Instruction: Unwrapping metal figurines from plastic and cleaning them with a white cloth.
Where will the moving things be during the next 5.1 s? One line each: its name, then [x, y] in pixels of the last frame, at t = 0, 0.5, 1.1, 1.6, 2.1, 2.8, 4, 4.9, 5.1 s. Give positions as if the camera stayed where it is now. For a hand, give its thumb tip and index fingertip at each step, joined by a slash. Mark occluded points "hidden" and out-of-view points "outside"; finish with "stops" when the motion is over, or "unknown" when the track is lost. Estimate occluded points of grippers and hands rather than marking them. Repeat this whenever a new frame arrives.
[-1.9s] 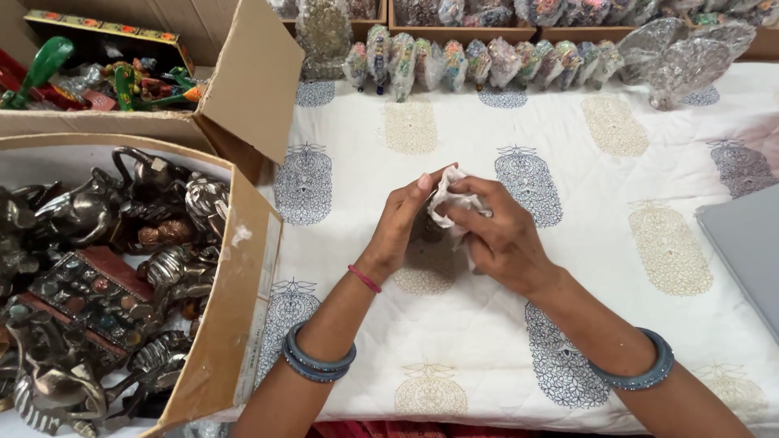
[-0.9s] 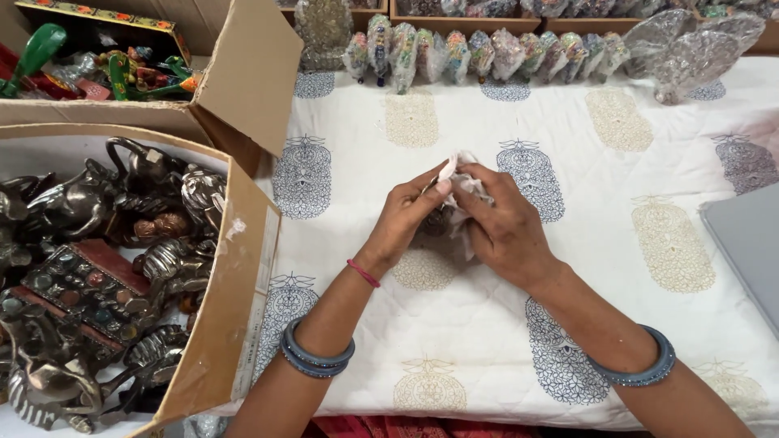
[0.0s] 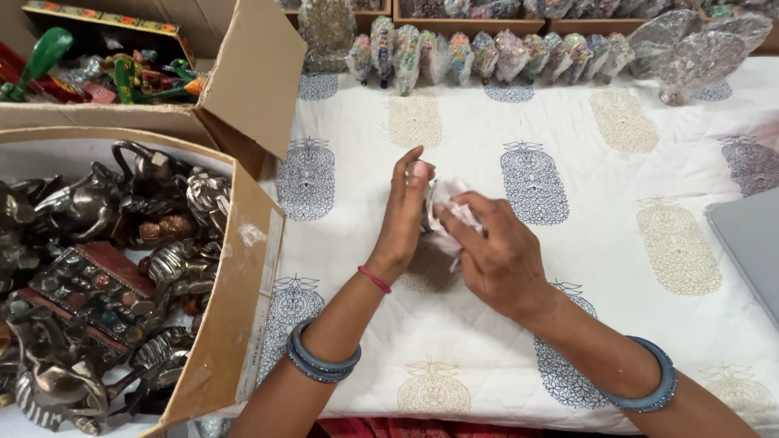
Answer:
metal peacock figurine: [426, 207] [430, 202] [446, 205] [429, 204] [430, 201] [439, 197] [441, 208] [421, 199] [430, 203]
white cleaning cloth: [448, 219] [450, 231] [475, 237] [461, 217] [448, 220] [456, 226] [465, 226] [471, 241] [479, 207]
left hand: [419, 168]/[424, 150] [419, 169]/[425, 148] [457, 190]/[463, 154] [419, 170]/[432, 149] [414, 169]/[424, 148] [444, 182]/[441, 151] [438, 174]/[459, 156] [405, 160]/[433, 149] [421, 164]/[443, 152]
right hand: [470, 244]/[441, 219] [470, 245]/[447, 221] [477, 233]/[457, 205] [473, 230]/[465, 203] [452, 252]/[455, 215] [460, 240]/[450, 212] [476, 235]/[457, 205] [480, 253]/[460, 237] [492, 222]/[472, 192]

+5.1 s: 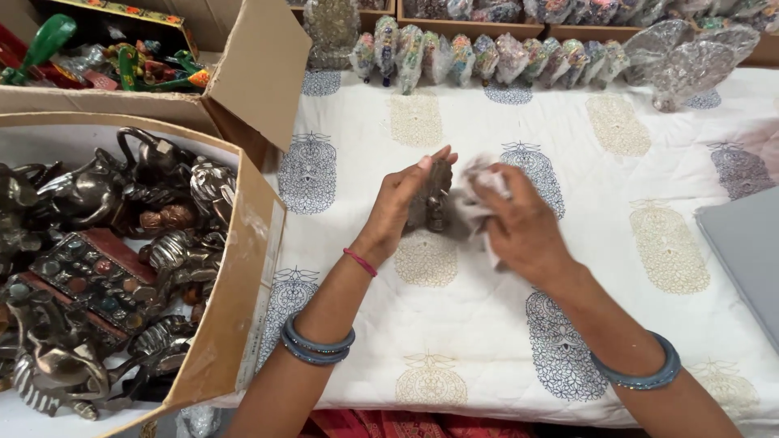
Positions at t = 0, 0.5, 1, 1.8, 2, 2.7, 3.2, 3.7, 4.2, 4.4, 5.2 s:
metal peacock figurine: [432, 197] [425, 193] [427, 187] [434, 209] [442, 202] [444, 202] [439, 192] [448, 188] [447, 188] [457, 185] [448, 190]
white cleaning cloth: [480, 202] [458, 233] [428, 238] [466, 195] [485, 210] [483, 205] [466, 222] [476, 209] [503, 237] [507, 195] [465, 238]
left hand: [424, 157]/[446, 148] [416, 155]/[444, 143] [402, 147]/[449, 149] [425, 163]/[466, 178] [433, 166]/[468, 174] [443, 170]/[452, 196] [433, 163]/[422, 188] [440, 175]/[437, 182] [419, 199]/[441, 188] [435, 199]/[454, 185] [428, 165]/[448, 152]
right hand: [492, 217]/[473, 187] [480, 247]/[456, 233] [453, 265]/[426, 233] [483, 217]/[458, 200] [502, 216]/[480, 190] [494, 211]/[482, 179] [466, 225]/[463, 187] [488, 212]/[492, 183] [515, 225]/[491, 211] [521, 201]/[505, 163] [487, 238]/[468, 228]

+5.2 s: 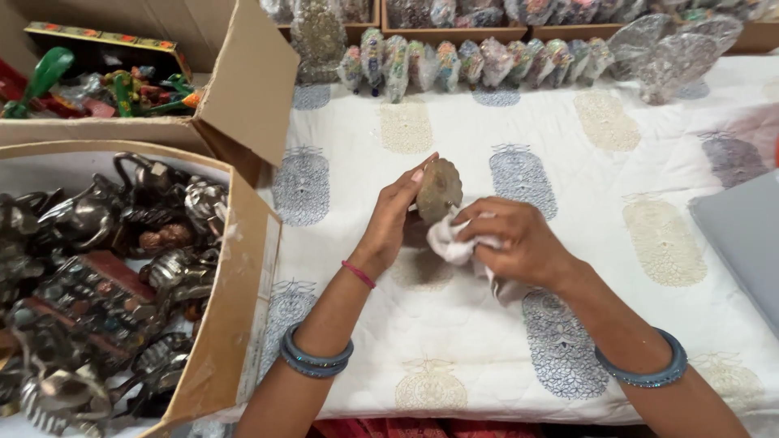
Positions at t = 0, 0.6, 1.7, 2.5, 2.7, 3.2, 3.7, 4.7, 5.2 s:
metal peacock figurine: [438, 195] [459, 213] [441, 183] [444, 194] [438, 194] [439, 194] [454, 211] [443, 192] [447, 204]
white cleaning cloth: [458, 242] [472, 193] [443, 207] [496, 186] [470, 201] [491, 224] [479, 196] [456, 228] [488, 220]
left hand: [416, 171]/[437, 157] [462, 206]/[472, 192] [418, 172]/[458, 185] [425, 177]/[449, 174] [423, 176]/[447, 173] [418, 173]/[437, 155] [459, 213]/[470, 191] [421, 174]/[435, 153] [425, 172]/[429, 152]
right hand: [480, 240]/[460, 232] [486, 211]/[471, 165] [452, 233]/[435, 207] [493, 201]/[485, 172] [478, 217]/[475, 185] [491, 225]/[486, 203] [487, 210]/[469, 186] [470, 239]/[455, 232] [475, 205]/[473, 193]

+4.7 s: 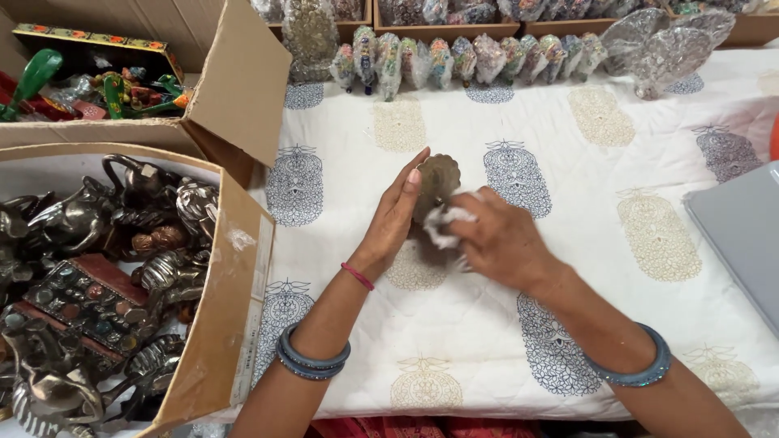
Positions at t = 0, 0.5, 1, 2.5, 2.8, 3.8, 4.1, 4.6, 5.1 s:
metal peacock figurine: [436, 190] [440, 201] [430, 188] [425, 203] [419, 206] [425, 209] [424, 220] [421, 214] [417, 208]
white cleaning cloth: [449, 225] [481, 217] [445, 226] [464, 244] [430, 221] [486, 194] [448, 193] [443, 196] [450, 222]
left hand: [413, 172]/[428, 151] [417, 170]/[421, 150] [425, 181]/[413, 144] [404, 172]/[443, 160] [399, 168]/[428, 147] [400, 165]/[447, 167] [408, 174]/[445, 190] [413, 172]/[440, 166] [393, 164]/[431, 156]
right hand: [464, 236]/[449, 229] [467, 202]/[465, 191] [441, 243]/[439, 218] [460, 244]/[458, 224] [438, 241]/[431, 205] [489, 204]/[483, 183] [466, 214]/[430, 205] [459, 221]/[444, 186] [462, 248]/[453, 233]

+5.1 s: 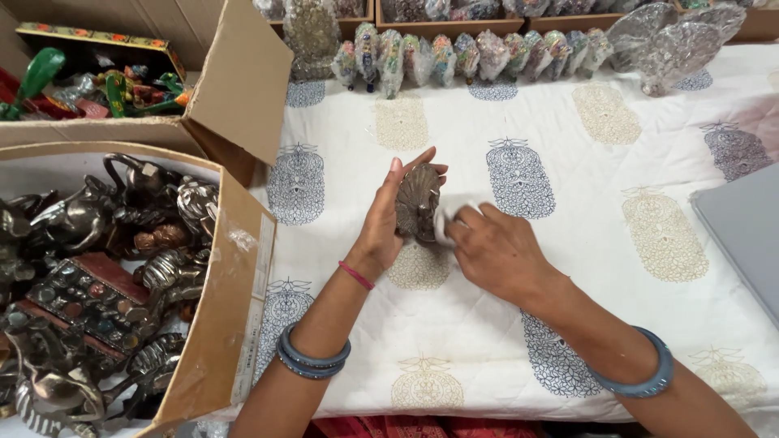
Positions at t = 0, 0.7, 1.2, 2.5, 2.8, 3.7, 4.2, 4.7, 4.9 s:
white cleaning cloth: [453, 219] [416, 241] [463, 244] [456, 213] [447, 220] [438, 253] [476, 226] [467, 247] [466, 248]
left hand: [395, 160]/[434, 151] [405, 164]/[439, 152] [403, 165]/[437, 165] [411, 168]/[443, 165] [402, 162]/[432, 160] [425, 174]/[436, 156] [426, 173]/[448, 161] [431, 180]/[462, 177] [421, 172]/[452, 170]
right hand: [465, 245]/[456, 230] [424, 275]/[409, 233] [467, 247]/[461, 231] [460, 211]/[448, 185] [453, 225]/[444, 208] [440, 247]/[437, 217] [476, 216]/[470, 196] [461, 231]/[445, 208] [461, 230]/[447, 208]

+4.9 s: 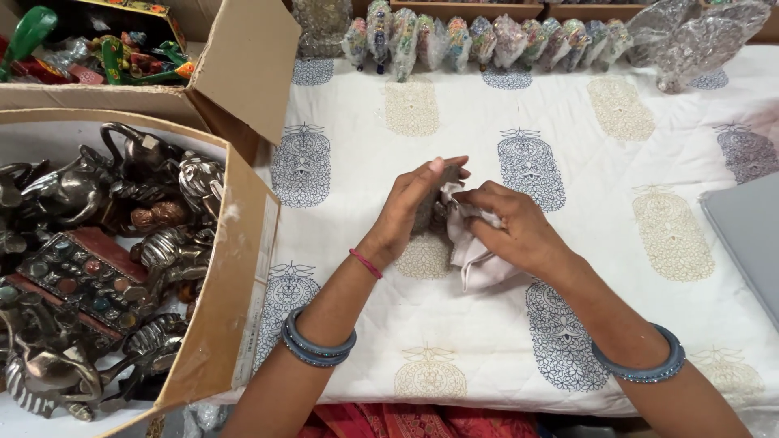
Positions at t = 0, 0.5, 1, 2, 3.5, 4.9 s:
white cleaning cloth: [476, 243] [459, 254] [463, 233] [473, 222] [473, 215] [434, 229]
left hand: [437, 163]/[467, 163] [429, 159]/[451, 152] [423, 155]/[447, 148] [439, 164]/[455, 170] [410, 149]/[442, 144] [424, 154]/[460, 153]
right hand: [472, 225]/[458, 201] [461, 236]/[458, 219] [469, 238]/[459, 225] [471, 209]/[475, 184] [478, 203]/[477, 180] [447, 251]/[433, 244]

